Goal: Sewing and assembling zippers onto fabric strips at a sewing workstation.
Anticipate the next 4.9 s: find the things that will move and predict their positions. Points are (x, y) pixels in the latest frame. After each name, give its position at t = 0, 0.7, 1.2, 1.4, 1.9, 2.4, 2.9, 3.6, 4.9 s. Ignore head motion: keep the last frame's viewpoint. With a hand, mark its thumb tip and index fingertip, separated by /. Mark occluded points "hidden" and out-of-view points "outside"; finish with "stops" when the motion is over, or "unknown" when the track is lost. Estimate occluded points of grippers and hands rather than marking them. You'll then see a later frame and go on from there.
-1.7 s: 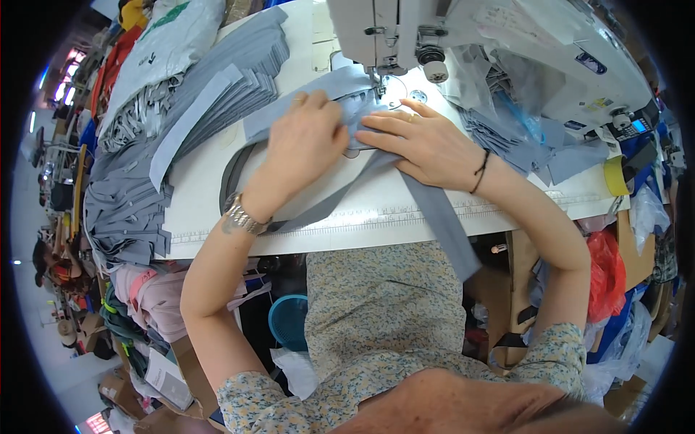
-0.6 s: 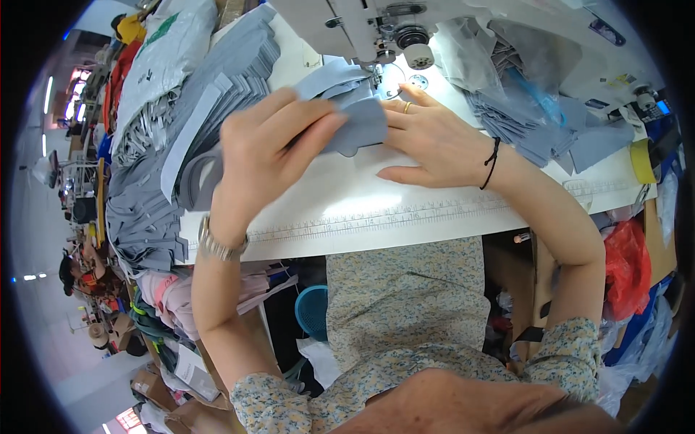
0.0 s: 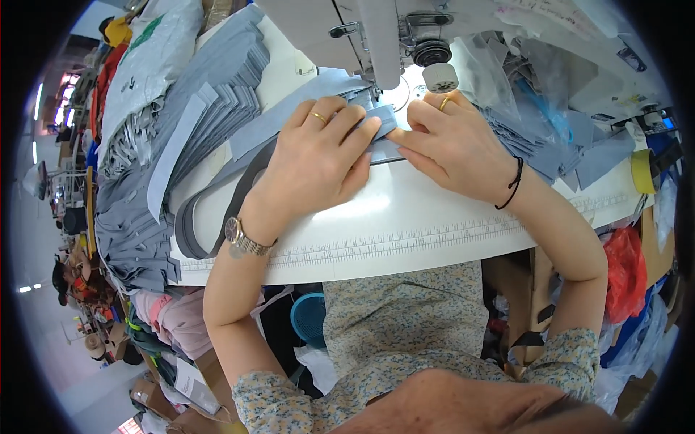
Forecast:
long gray zipper with fabric end panel: (248, 179) (252, 169) (253, 164) (252, 165) (211, 185) (287, 146) (259, 165) (257, 155) (251, 158)
thin gray ribbon: hidden hidden hidden hidden hidden hidden (245, 136) (377, 190) (373, 136)
left hand: (356, 147)/(378, 122) (349, 141)/(378, 118) (352, 143)/(379, 121) (354, 143)/(380, 119) (314, 150)/(317, 125) (158, 125)/(156, 131) (332, 169)/(331, 177) (380, 229)/(397, 207) (342, 145)/(353, 134)
right hand: (408, 152)/(403, 138) (413, 150)/(400, 135) (420, 130)/(410, 120) (416, 137)/(402, 124) (428, 131)/(409, 119) (433, 130)/(419, 121) (422, 131)/(410, 120) (409, 129)/(391, 124) (398, 149)/(395, 124)

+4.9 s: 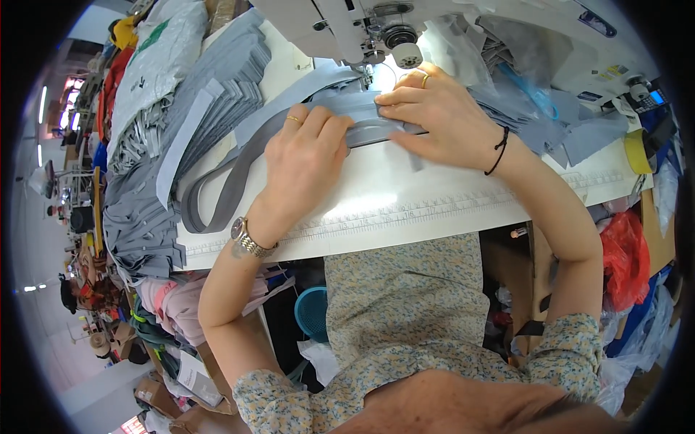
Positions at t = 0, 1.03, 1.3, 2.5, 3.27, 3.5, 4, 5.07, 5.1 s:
long gray zipper with fabric end panel: (255, 144) (258, 141) (260, 141) (257, 148) (257, 148) (258, 155) (280, 137) (253, 160) (257, 157)
thin gray ribbon: (367, 123) (372, 124) (377, 122) (375, 110) (372, 107) (369, 108) (329, 129) hidden hidden
left hand: (339, 132)/(348, 122) (358, 127)/(361, 119) (365, 126)/(366, 122) (347, 124)/(361, 106) (351, 126)/(365, 104) (353, 116)/(357, 102) (256, 132)/(255, 127) (331, 122)/(345, 108) (340, 119)/(356, 105)
right hand: (391, 134)/(387, 112) (397, 124)/(391, 112) (397, 123)/(391, 112) (404, 125)/(395, 117) (402, 126)/(387, 114) (406, 122)/(393, 109) (404, 116)/(385, 104) (404, 122)/(387, 108) (404, 123)/(387, 109)

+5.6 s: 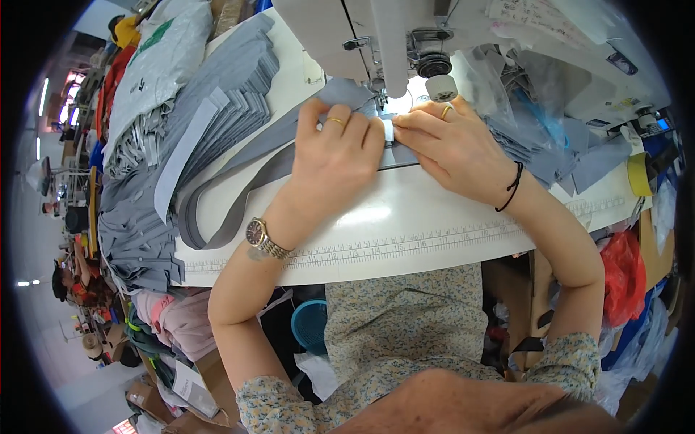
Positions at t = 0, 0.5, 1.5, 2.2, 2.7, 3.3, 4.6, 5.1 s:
long gray zipper with fabric end panel: (271, 169) (275, 165) (271, 156) (272, 154) (272, 152) (274, 144) (269, 142) (262, 182)
left hand: (366, 142)/(371, 126) (372, 143)/(378, 123) (371, 140)/(385, 124) (378, 141)/(387, 125) (370, 142)/(376, 129) (367, 138)/(379, 114) (359, 120)/(364, 104) (371, 238)/(361, 228)
right hand: (417, 147)/(403, 133) (418, 146)/(404, 135) (418, 146)/(405, 134) (419, 149)/(409, 134) (407, 168)/(401, 130) (408, 156)/(399, 117) (414, 139)/(402, 115) (373, 148)/(347, 136)

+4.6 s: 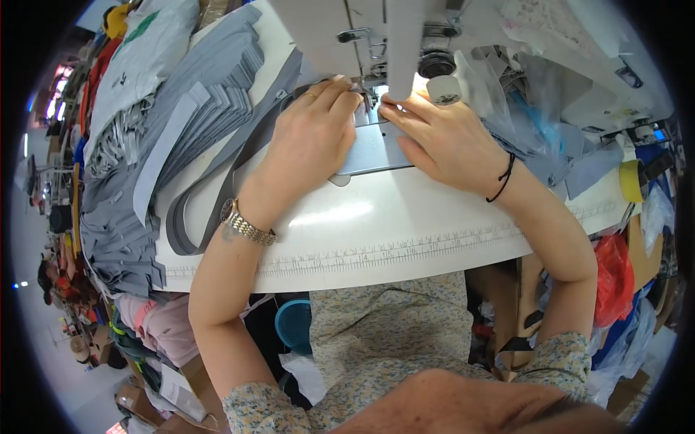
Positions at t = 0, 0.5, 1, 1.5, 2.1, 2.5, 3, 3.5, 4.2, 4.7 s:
long gray zipper with fabric end panel: (250, 141) (243, 184) (226, 210) (232, 190) (248, 161) (250, 150) (246, 147) (243, 148) (250, 145) (264, 137)
left hand: (346, 118)/(351, 102) (356, 242)/(346, 233) (314, 159)/(332, 134) (351, 155)/(348, 148) (354, 161)/(363, 145) (352, 139)/(362, 125) (353, 131)/(359, 120) (354, 130)/(364, 115) (353, 133)/(365, 114) (369, 130)/(372, 112)
right hand: (403, 139)/(391, 114) (361, 149)/(333, 136) (389, 229)/(354, 234) (409, 196)/(402, 179) (419, 141)/(404, 134) (420, 128)/(401, 116) (417, 120)/(392, 106) (417, 118)/(399, 104) (418, 116)/(400, 102) (425, 108)/(407, 95)

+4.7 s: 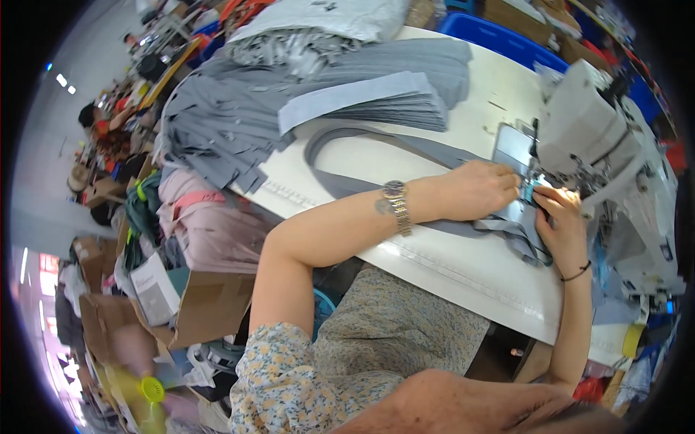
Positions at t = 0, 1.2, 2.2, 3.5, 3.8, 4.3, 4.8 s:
long gray zipper with fabric end panel: (424, 149) (421, 148) (393, 216) hidden hidden hidden (331, 216)
left hand: (503, 199)/(511, 190) (493, 194)/(507, 188) (408, 192)/(414, 171) (344, 226)/(360, 218) (342, 224)/(357, 218) (350, 224)/(366, 220) (393, 263)/(404, 246)
right hand: (540, 209)/(535, 193) (536, 213)/(531, 196) (442, 196)/(429, 170) (387, 274)/(395, 244) (387, 265)/(396, 242) (396, 280)/(401, 252) (434, 245)/(428, 231)

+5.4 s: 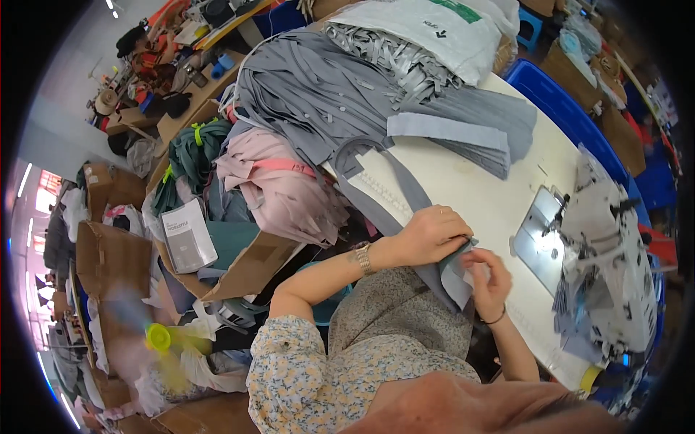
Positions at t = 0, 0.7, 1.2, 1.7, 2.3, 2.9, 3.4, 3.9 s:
long gray zipper with fabric end panel: (418, 212) (415, 305) (416, 307) (430, 293) (432, 292) (424, 300) (428, 300) (421, 295)
left hand: (460, 242)/(465, 237) (420, 303)/(425, 294) (422, 303)/(424, 300) (435, 310)/(441, 308) (430, 313)/(433, 312) (410, 283)/(414, 284) (424, 313)/(429, 308) (422, 317)/(422, 317)
right hand: (465, 273)/(467, 252) (439, 316)/(438, 312) (437, 316)/(431, 318) (434, 315)/(439, 317) (432, 318)/(437, 318) (429, 320)/(431, 323) (427, 319)/(426, 320) (424, 329)/(427, 325)

